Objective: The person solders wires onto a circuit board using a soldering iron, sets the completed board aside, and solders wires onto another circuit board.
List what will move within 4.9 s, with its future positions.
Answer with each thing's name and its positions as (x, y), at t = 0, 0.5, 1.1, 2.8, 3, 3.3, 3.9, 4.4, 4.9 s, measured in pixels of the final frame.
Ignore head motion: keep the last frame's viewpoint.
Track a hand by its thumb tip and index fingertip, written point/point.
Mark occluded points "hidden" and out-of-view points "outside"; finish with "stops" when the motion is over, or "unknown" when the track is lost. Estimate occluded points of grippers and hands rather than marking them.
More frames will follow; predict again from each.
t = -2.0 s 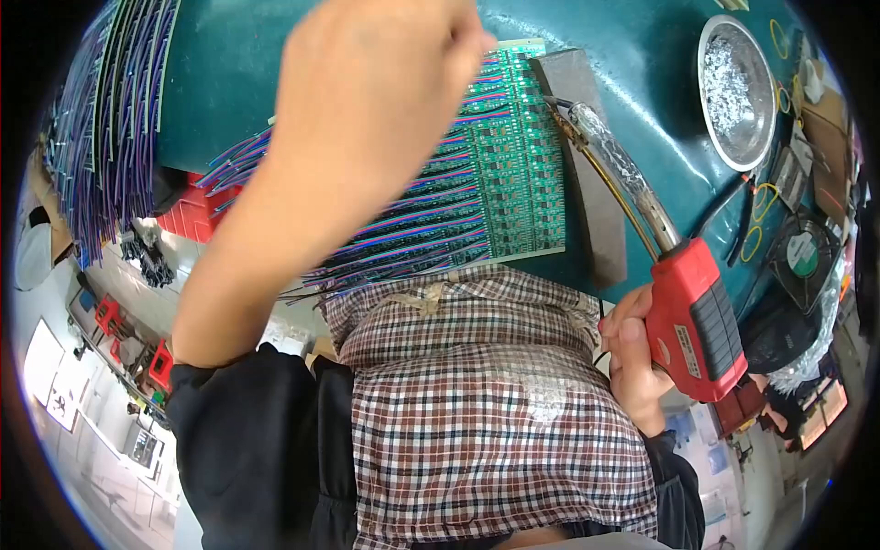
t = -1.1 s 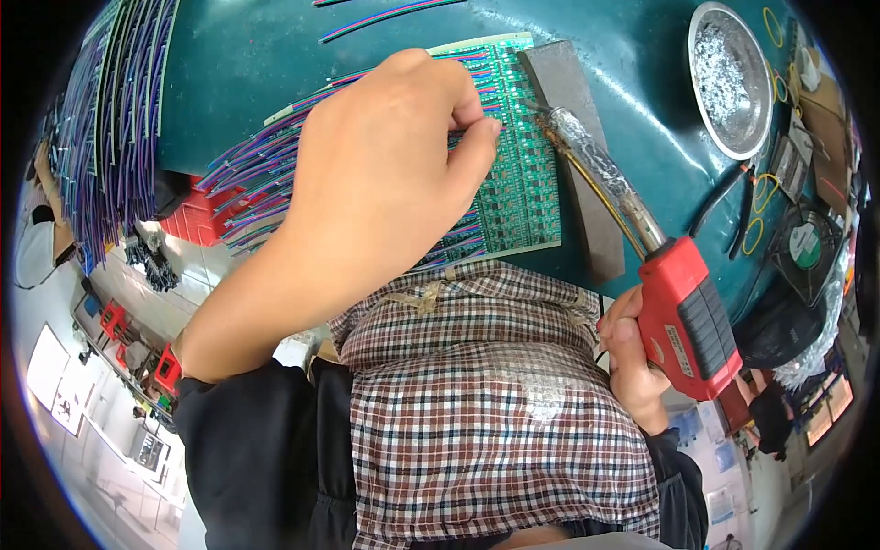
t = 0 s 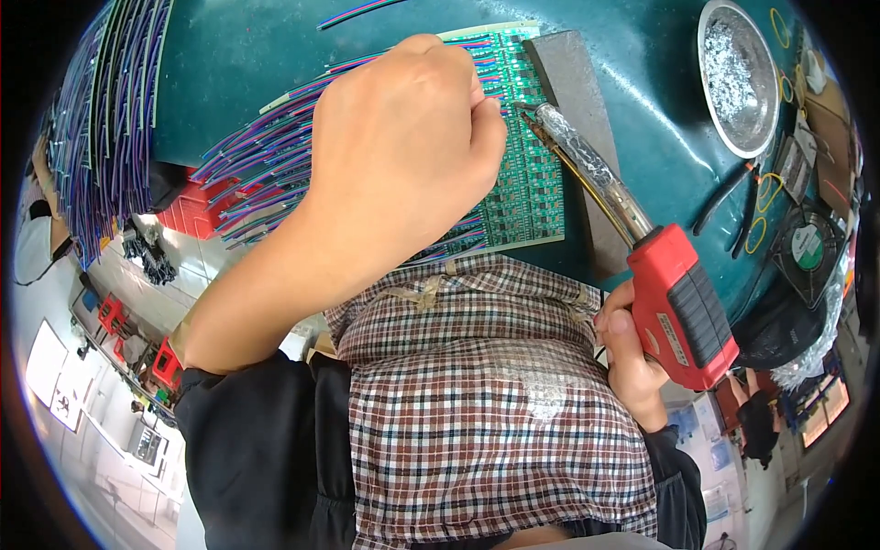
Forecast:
red soldering gun: (657, 254) (652, 251) (656, 255) (652, 251) (667, 257) (668, 257) (665, 259) (670, 270) (663, 271)
multicolored ribbon wire: (378, 5) (378, 5) (378, 5) (378, 5) (378, 5) (378, 5) (397, 4) (458, 72) (459, 138)
left hand: (480, 99)/(448, 111) (480, 100)/(452, 106) (481, 103)/(453, 110) (481, 110)/(454, 117) (483, 109)/(456, 116) (483, 110)/(455, 117) (427, 4)/outside (452, 74)/(444, 63) (482, 128)/(455, 124)

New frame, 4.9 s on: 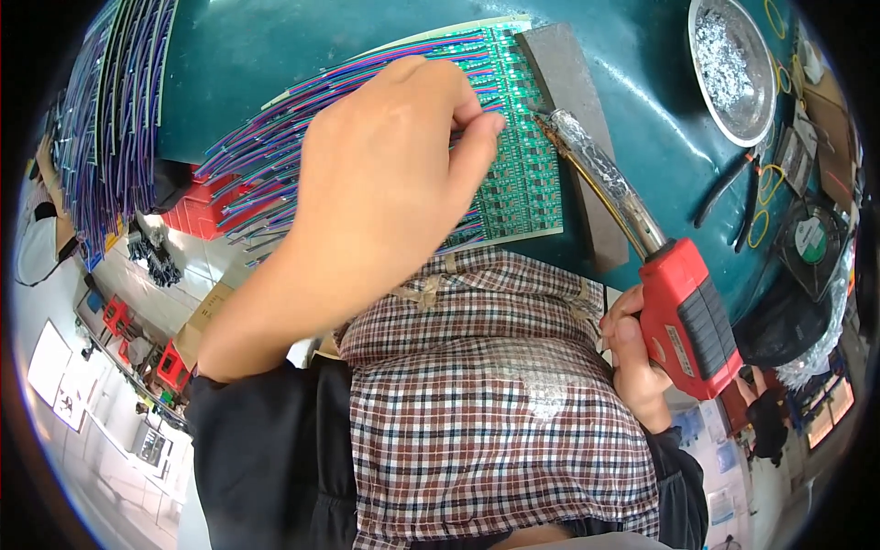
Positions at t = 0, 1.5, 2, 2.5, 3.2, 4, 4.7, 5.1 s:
red soldering gun: (665, 265) (651, 253) (656, 257) (651, 255) (654, 263) (661, 266) (672, 271) (673, 273)
multicolored ribbon wire: (458, 132) (471, 123) hidden hidden hidden hidden (416, 130) hidden
left hand: (480, 121)/(453, 117) (486, 109)/(453, 117) (490, 111)/(457, 117) (491, 109)/(458, 118) (490, 112)/(462, 115) (490, 114)/(460, 119) outside (485, 134)/(462, 124)

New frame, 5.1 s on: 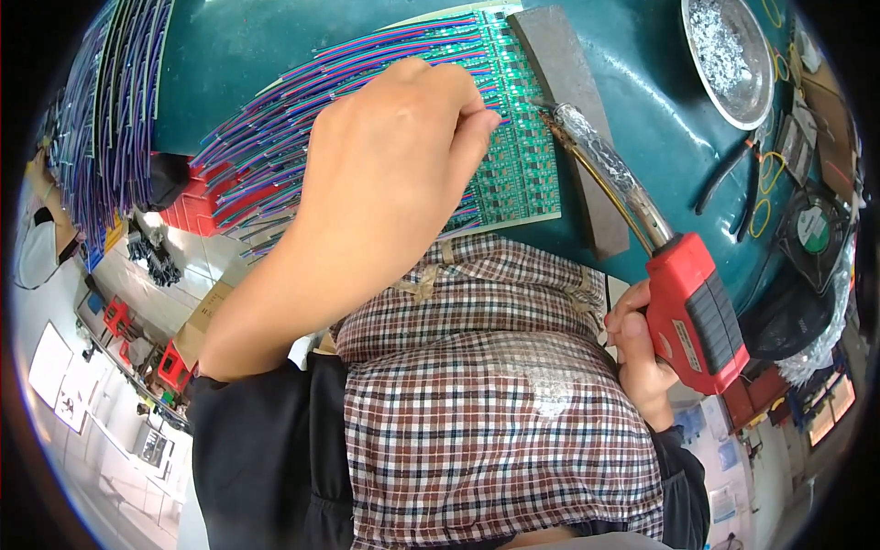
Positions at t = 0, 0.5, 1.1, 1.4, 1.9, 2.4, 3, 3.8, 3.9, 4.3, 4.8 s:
red soldering gun: (674, 261) (653, 250) (654, 250) (649, 246) (652, 253) (655, 254) (648, 251) (648, 250) (654, 253) (664, 257) (663, 261)
multicolored ribbon wire: (463, 121) (459, 125) (458, 126) (458, 126) (460, 126) (459, 126) (463, 125) (460, 127) (461, 127) (464, 124) (404, 132)
right hand: (618, 316)/(628, 299) (605, 311)/(613, 293) (608, 309)/(610, 301) (606, 306)/(608, 299) (608, 309)/(612, 313) (608, 310)/(614, 307) (597, 314)/(604, 305) (604, 310)/(611, 306) (609, 309)/(615, 305) (611, 314)/(620, 289) (611, 313)/(620, 290)

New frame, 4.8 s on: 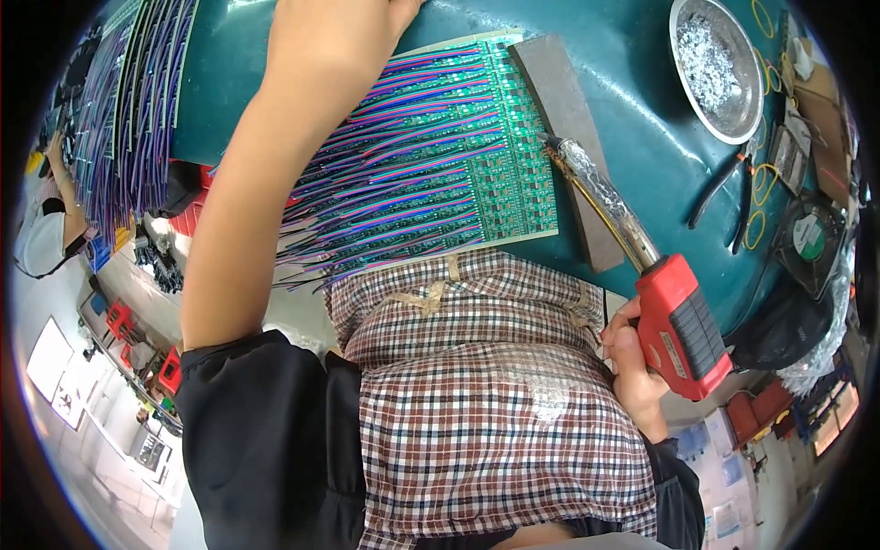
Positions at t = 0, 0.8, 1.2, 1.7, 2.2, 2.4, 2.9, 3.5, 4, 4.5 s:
red soldering gun: (660, 278) (662, 283) (649, 275) (645, 268) (648, 275) (645, 272) (648, 279) (648, 281) (656, 284) (665, 287)
multicolored ribbon wire: hidden (468, 137) (469, 166) (470, 164) (473, 161) (472, 160) (474, 160) (477, 161) (479, 163) (446, 169)
left hand: outside (487, 129)/(468, 122) (489, 150)/(464, 158) (488, 148)/(461, 155) (491, 149)/(463, 152) (492, 149)/(464, 152) (492, 148)/(464, 153) (491, 150)/(463, 156) (494, 152)/(466, 157) (464, 71)/(444, 65)
right hand: (610, 329)/(618, 307) (610, 334)/(621, 313) (599, 337)/(611, 302) (604, 327)/(611, 312) (607, 329)/(610, 323) (606, 329)/(612, 326) (605, 334)/(608, 325) (600, 339)/(605, 322) (608, 337)/(614, 324) (612, 337)/(621, 315)

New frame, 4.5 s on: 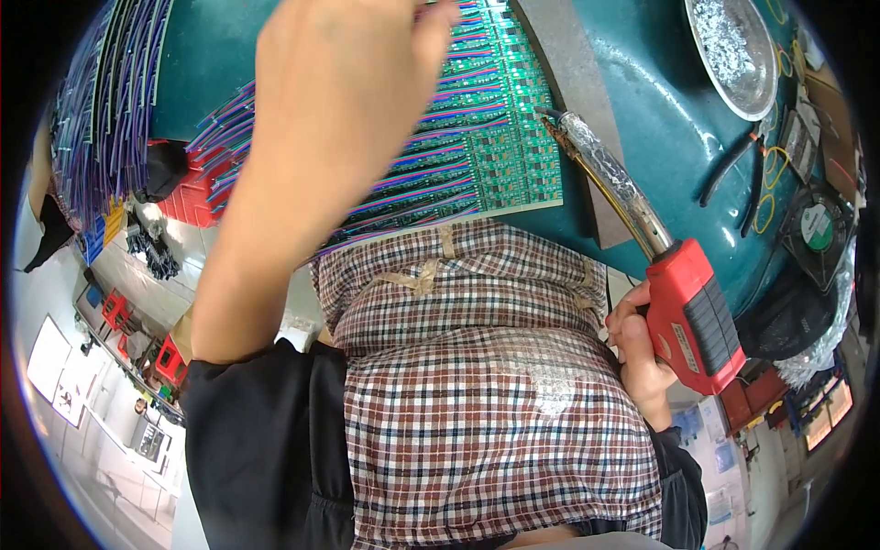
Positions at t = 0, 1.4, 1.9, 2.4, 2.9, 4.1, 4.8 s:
red soldering gun: (671, 265) (649, 262) (644, 255) (649, 262) (654, 263) (647, 264) (667, 266)
multicolored ribbon wire: hidden (461, 146) (466, 144) (467, 143) (470, 143) (474, 145) (483, 140)
left hand: (453, 28)/(430, 22) (482, 127)/(455, 136) (482, 125)/(455, 135) (483, 125)/(456, 132) (482, 127)/(457, 131) (486, 130)/(460, 134) (469, 119)/(446, 119)
right hand: (614, 318)/(623, 295) (605, 323)/(613, 290) (606, 316)/(609, 300) (607, 319)/(610, 303) (610, 319)/(613, 310) (607, 322)/(610, 317) (617, 318)/(624, 306)

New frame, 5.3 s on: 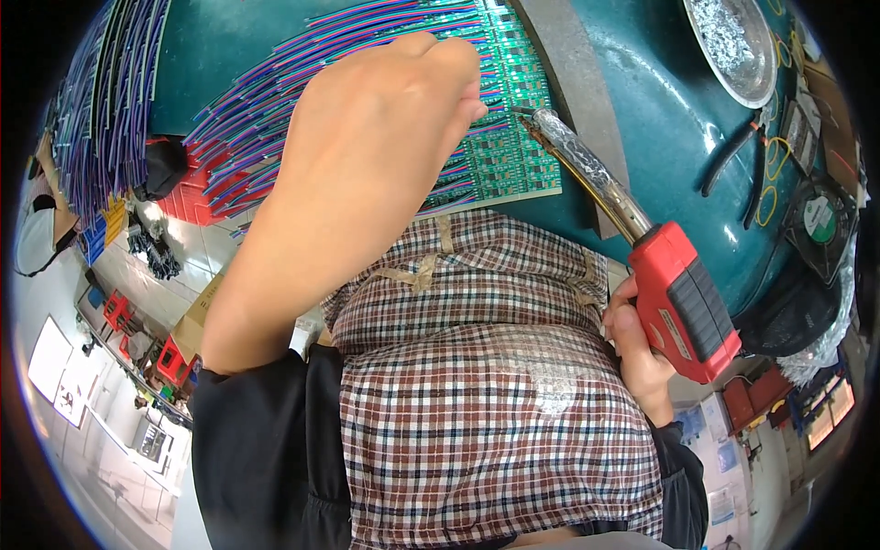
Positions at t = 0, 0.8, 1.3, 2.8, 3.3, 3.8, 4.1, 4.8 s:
multicolored ribbon wire: hidden hidden hidden (443, 131) (459, 143) (456, 138) (450, 125) (463, 128)
left hand: (468, 104)/(448, 93) (472, 103)/(451, 92) outside (476, 120)/(458, 111) (472, 125)/(452, 132) (465, 116)/(443, 124) (461, 107)/(438, 114) (474, 114)/(448, 119)

